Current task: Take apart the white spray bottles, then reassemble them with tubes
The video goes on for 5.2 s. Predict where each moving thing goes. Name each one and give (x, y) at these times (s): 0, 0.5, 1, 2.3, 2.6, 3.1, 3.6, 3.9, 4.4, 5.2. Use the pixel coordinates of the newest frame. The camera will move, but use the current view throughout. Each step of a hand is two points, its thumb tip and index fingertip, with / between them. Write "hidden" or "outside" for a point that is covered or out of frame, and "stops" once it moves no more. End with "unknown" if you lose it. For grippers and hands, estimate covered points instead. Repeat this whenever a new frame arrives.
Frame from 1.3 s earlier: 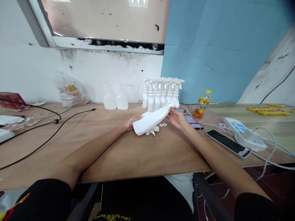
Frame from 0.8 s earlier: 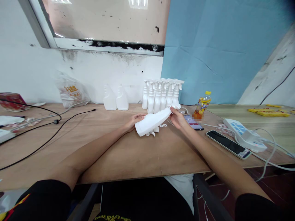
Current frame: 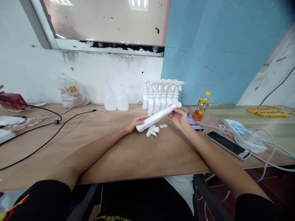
white plastic bottle: (153, 120) (122, 104) (109, 101) stops
white trigger spray head: (177, 105) (188, 103) (174, 107) (168, 108) (157, 114) (147, 117) (147, 117) (147, 118) stops
thin white dip tube: hidden (174, 123) (180, 134) (182, 129) hidden hidden hidden hidden hidden hidden
slim metal pick tool: hidden hidden hidden (176, 114) (169, 122) (171, 119) (160, 129) (162, 124) (158, 126) (172, 117)
left hand: (145, 122)/(150, 117) (116, 105)/(126, 106) (117, 111)/(101, 102) (137, 113)/(136, 111) (152, 119)/(151, 116) (145, 117)/(148, 118) (149, 116)/(147, 118) (148, 117)/(147, 120) (148, 116)/(148, 122) (147, 123)/(145, 122)
right hand: (173, 109)/(174, 108) (189, 102)/(186, 104) (175, 106)/(174, 109) (169, 111)/(168, 108) (159, 119)/(157, 116) (162, 114)/(158, 118) (155, 128)/(151, 127) (156, 124)/(151, 124) (154, 128)/(147, 121) (166, 115)/(162, 118)

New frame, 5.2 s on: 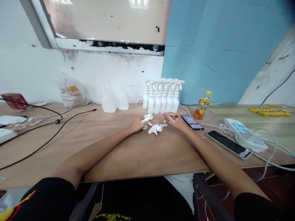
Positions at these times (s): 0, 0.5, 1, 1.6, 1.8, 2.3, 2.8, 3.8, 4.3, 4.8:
white plastic bottle: (145, 99) (145, 99) (145, 99) (144, 97) (143, 97) (141, 98) (142, 103) (149, 121) (148, 121) (151, 116)
white trigger spray head: (147, 119) (147, 123) (142, 131) stops
white trigger spray head: (146, 83) (146, 83) (146, 83) (144, 83) (142, 82) (140, 82) (148, 87) (174, 102) (178, 102) (177, 106)
slim metal pick tool: (172, 117) (170, 118) (171, 116) (171, 116) (170, 117) (171, 116) (176, 112) hidden hidden hidden
left hand: (148, 122)/(145, 121) (150, 121)/(150, 118) (143, 111)/(144, 110) (145, 109)/(144, 103) (145, 109)/(146, 103) (140, 107)/(140, 105) unknown
right hand: (166, 115)/(163, 117) (165, 117)/(163, 120) (167, 116)/(163, 119) (166, 116)/(163, 119) (165, 116)/(162, 119) (166, 115)/(164, 119) (168, 109)/(166, 112) (171, 106)/(171, 111) (172, 108)/(172, 108) (171, 107)/(171, 106)

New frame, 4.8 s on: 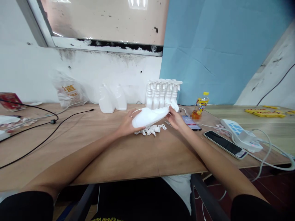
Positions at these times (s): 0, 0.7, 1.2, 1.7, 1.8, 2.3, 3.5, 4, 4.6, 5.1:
white plastic bottle: (148, 117) (143, 117) (129, 107) (119, 101) stops
white trigger spray head: (174, 106) (171, 107) (186, 99) (183, 102) (181, 102) (178, 102) (166, 111) (153, 116) (138, 112) (141, 114)
thin white dip tube: hidden hidden (171, 102) (170, 118) (169, 126) (182, 131) (179, 132) (187, 132) hidden hidden
slim metal pick tool: hidden hidden hidden hidden hidden hidden (173, 116) (163, 122) (167, 117) (157, 126)
left hand: (144, 128)/(141, 111) (132, 116)/(138, 117) (115, 105)/(127, 106) (124, 111)/(111, 104) (125, 111)/(111, 103) (125, 108)/(115, 104) (149, 124)/(153, 128) (150, 118)/(151, 117) (142, 118)/(142, 116) unknown
right hand: (168, 107)/(169, 107) (165, 113)/(167, 107) (182, 102)/(181, 101) (182, 103)/(180, 104) (180, 104)/(178, 104) (178, 104)/(180, 107) (166, 113)/(166, 114) (156, 120)/(153, 115) (158, 115)/(156, 116) (152, 125)/(149, 125)

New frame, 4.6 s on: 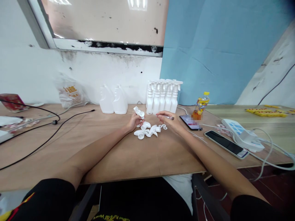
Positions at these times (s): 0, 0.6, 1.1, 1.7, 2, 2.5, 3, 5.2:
white plastic bottle: (149, 103) (149, 103) (149, 103) (149, 103) (149, 103) (149, 103) (149, 103) (145, 116)
white trigger spray head: (139, 112) (142, 114) (144, 116) (141, 114) (143, 113) (140, 115) (143, 119) (143, 119)
white trigger spray head: (150, 85) (150, 85) (150, 85) (150, 85) (150, 85) (150, 85) (150, 85) (174, 104)
slim metal pick tool: (167, 117) (158, 126) (162, 120) (154, 128) (156, 128) (169, 117) (170, 118) hidden
right hand: (158, 115)/(157, 116) (153, 125)/(150, 125) (157, 120)/(153, 121) (151, 128)/(144, 123) (153, 127)/(145, 123) (165, 119)/(160, 119) (168, 114)/(166, 121) (176, 101)/(173, 105)

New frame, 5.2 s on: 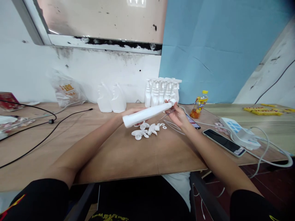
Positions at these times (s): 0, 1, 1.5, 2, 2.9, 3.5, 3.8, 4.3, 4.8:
white plastic bottle: (144, 115) (100, 104) stops
white trigger spray head: (172, 103) (173, 101) (166, 110) (166, 109) (142, 114) (141, 115) (142, 115) (141, 116) (143, 117)
slim metal pick tool: hidden hidden (173, 112) (172, 112) (168, 116) (160, 119) (160, 122) (162, 117) (161, 121)
left hand: (146, 108)/(147, 113) (96, 102)/(94, 103) unknown
right hand: (174, 100)/(171, 103) (175, 104)/(180, 108) (168, 112)/(168, 111) (167, 110)/(166, 108) (161, 112)/(159, 113) (155, 119)/(152, 116) (154, 122)/(151, 121) (155, 116)/(153, 117) (155, 121)/(154, 123)

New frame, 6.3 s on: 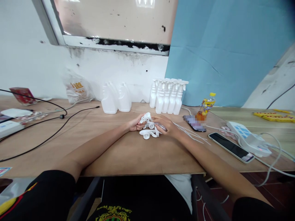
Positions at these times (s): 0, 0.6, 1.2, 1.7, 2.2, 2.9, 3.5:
white trigger spray head: (146, 117) (139, 114) (141, 119) (146, 119) stops
slim metal pick tool: (160, 126) (172, 118) (176, 117) stops
left hand: (147, 113)/(140, 122) (141, 110)/(138, 116) (140, 116)/(142, 112) (144, 117)/(146, 120) (145, 117)/(146, 120) (147, 111)/(148, 111) (156, 107)/(157, 101)
right hand: (156, 126)/(151, 122) (167, 117)/(162, 116) (170, 115)/(170, 120) (171, 112)/(170, 119) stops

